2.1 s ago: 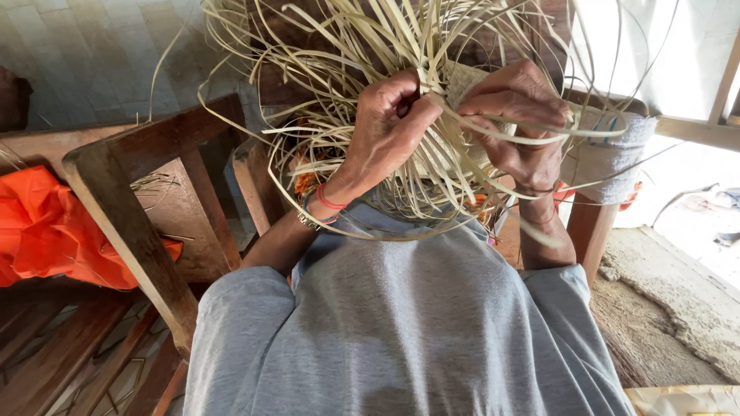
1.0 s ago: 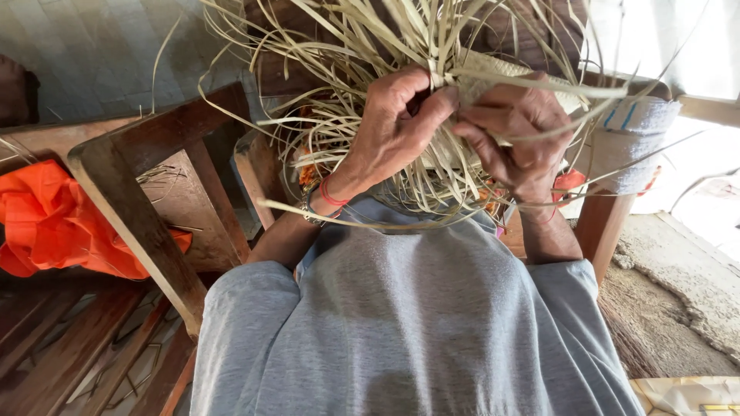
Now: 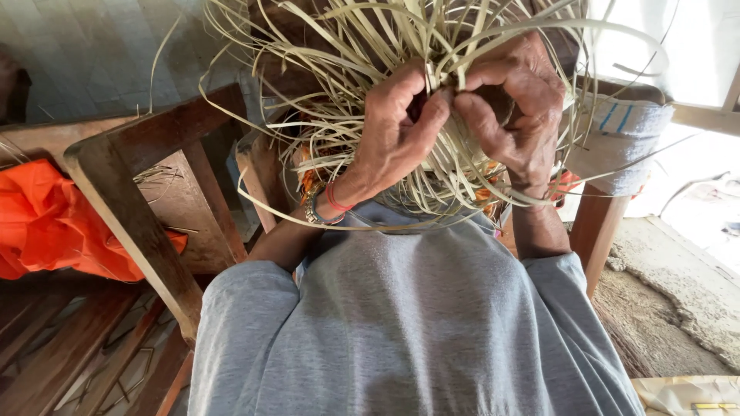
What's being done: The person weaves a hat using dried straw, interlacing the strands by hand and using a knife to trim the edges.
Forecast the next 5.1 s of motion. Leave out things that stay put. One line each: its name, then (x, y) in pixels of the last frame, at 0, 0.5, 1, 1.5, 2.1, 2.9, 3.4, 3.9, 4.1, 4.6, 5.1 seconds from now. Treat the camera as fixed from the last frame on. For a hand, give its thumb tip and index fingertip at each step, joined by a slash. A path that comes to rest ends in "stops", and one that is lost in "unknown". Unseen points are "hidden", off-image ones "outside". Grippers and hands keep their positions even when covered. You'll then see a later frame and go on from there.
partly woven straw hat: (453, 92) (476, 100) (478, 101) (443, 98) (439, 106) (441, 100) (428, 107) (433, 103) (441, 96) (453, 88) (452, 86)
left hand: (444, 88)/(443, 95) (460, 97)/(442, 126) (451, 93)/(428, 109) (423, 67)/(384, 74) (386, 105)/(375, 121) (383, 101)/(390, 107) (396, 107)/(398, 108) (410, 99)/(417, 98) (413, 96)/(427, 109) (432, 83)/(442, 94) (442, 101)/(446, 106)
right hand: (463, 97)/(464, 90) (429, 168)/(434, 171) (409, 192)/(410, 188) (684, 364)/(694, 370) (624, 112)/(611, 78) (570, 69)/(544, 81) (434, 143)/(433, 95) (523, 94)/(450, 84) (474, 140)/(449, 120) (450, 139)/(446, 108) (447, 89)/(449, 83)

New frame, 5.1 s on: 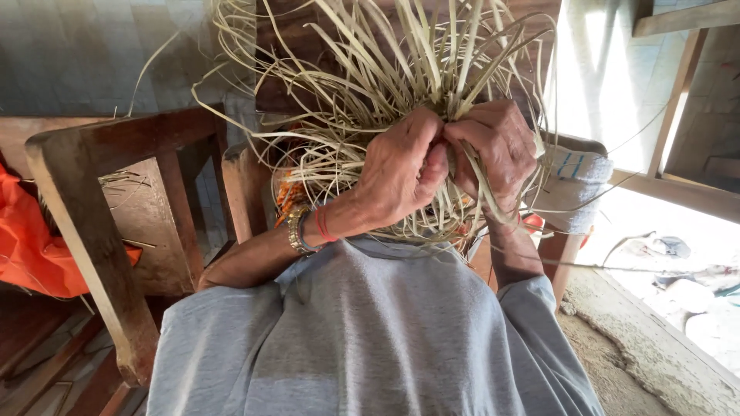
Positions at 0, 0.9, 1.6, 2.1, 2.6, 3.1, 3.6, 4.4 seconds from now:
partly woven straw hat: (449, 127) (453, 128) (470, 128) (465, 124) (468, 123) (472, 133) (472, 129) (487, 122)
left hand: (438, 138)/(441, 143) (432, 123)/(441, 128) (450, 130)/(456, 133) (451, 143)/(452, 148) (457, 124)/(456, 137) (455, 136)/(453, 137) (443, 124)/(433, 142) (457, 122)/(452, 141)
right hand: (446, 128)/(447, 124) (464, 124)/(460, 118) (468, 145)/(474, 137) (477, 125)/(486, 109) (498, 139)/(487, 139) (482, 135)/(484, 129) (490, 109)/(494, 103) (483, 129)/(487, 104)

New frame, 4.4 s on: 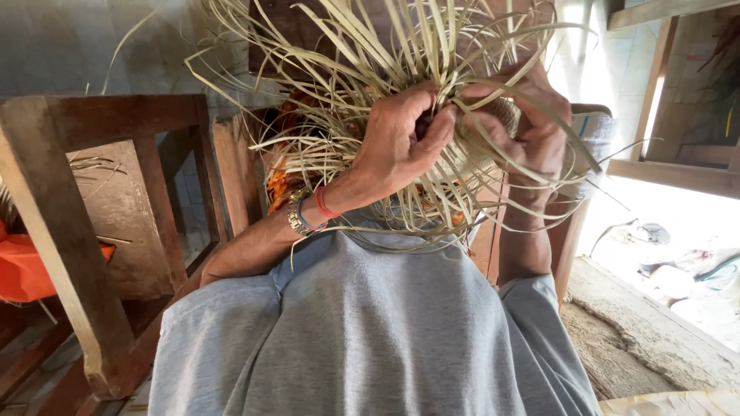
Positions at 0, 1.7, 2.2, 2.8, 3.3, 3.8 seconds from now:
partly woven straw hat: (472, 113) (513, 41) (499, 47) (500, 45) (505, 50) (510, 30)
right hand: (469, 120)/(470, 98) (502, 50)/(559, 12) (500, 51)/(573, 14) (494, 56)/(538, 15) (491, 56)/(531, 23) (479, 66)/(503, 30)

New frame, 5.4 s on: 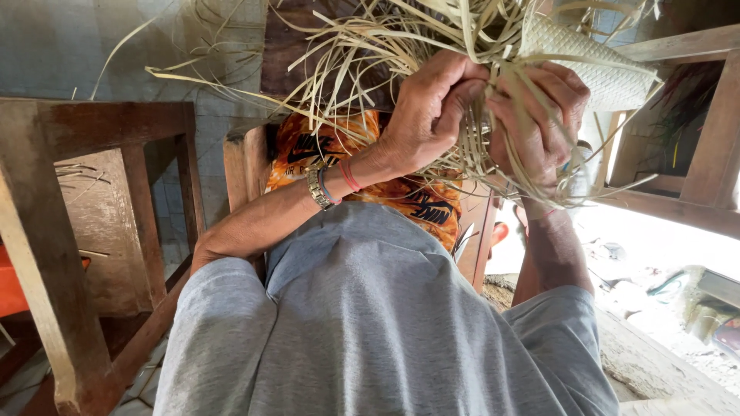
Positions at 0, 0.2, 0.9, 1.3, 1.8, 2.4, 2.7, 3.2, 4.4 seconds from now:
partly woven straw hat: (526, 49) (530, 56) (568, 62) (559, 56) (548, 47) (557, 66) (555, 68) stops
left hand: (476, 80)/(482, 84) (468, 64)/(471, 78) (520, 82)/(520, 95) (513, 99)/(511, 103) (493, 90)/(516, 75) (502, 79)/(523, 63) (518, 86)/(522, 79) (515, 101)/(525, 81) (520, 59)/(528, 39)
right hand: (522, 101)/(519, 114) (496, 127)/(516, 107) (513, 118)/(530, 118) (532, 101)/(522, 108) (515, 84)/(527, 66) (506, 120)/(515, 130) (528, 98)/(534, 105) (541, 94)/(535, 99) (532, 86)/(538, 84)

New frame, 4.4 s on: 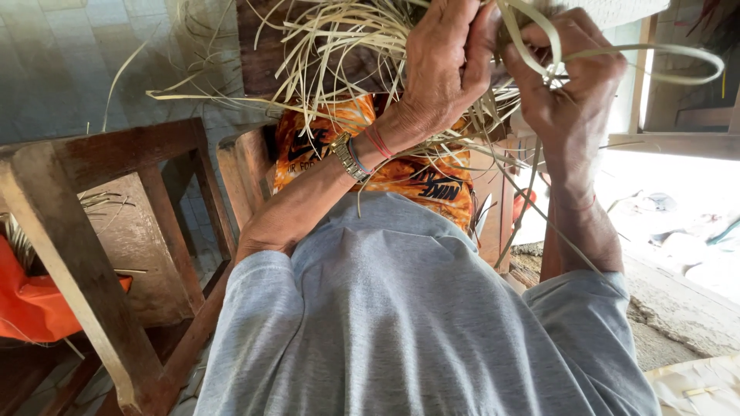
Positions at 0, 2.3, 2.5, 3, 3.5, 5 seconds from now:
partly woven straw hat: (526, 17) (473, 52) (464, 44) (486, 50) (486, 53) (440, 38)
left hand: (489, 11)/outside (463, 17)/(438, 49) (450, 18)/(427, 55) (446, 41)/(424, 56) (462, 74)/(450, 96) (425, 59)/(424, 41)
right hand: (506, 39)/(513, 36) (484, 26)/(499, 56) (464, 65)/(484, 73) (731, 184)/(719, 184) (642, 77)/(627, 69) (416, 46)/(427, 40)

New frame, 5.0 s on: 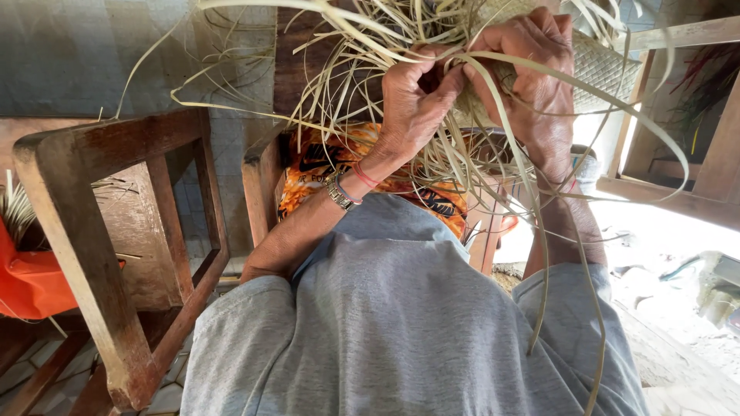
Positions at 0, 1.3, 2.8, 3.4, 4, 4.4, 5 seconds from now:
partly woven straw hat: (486, 52) (516, 45) (531, 19) (533, 26) (557, 33) (572, 12) (557, 8)
left hand: (463, 70)/(466, 52) (460, 61)/(473, 53) (463, 50)/(478, 52) (474, 66)/(483, 64) (495, 78)/(506, 77) (504, 77)/(508, 69) (496, 69)/(522, 45)
right hand: (462, 57)/(473, 52) (548, 138)/(548, 96) (491, 68)/(498, 59) (484, 88)/(488, 80) (496, 89)/(523, 99) (533, 71)/(552, 51) (520, 52)/(534, 40)

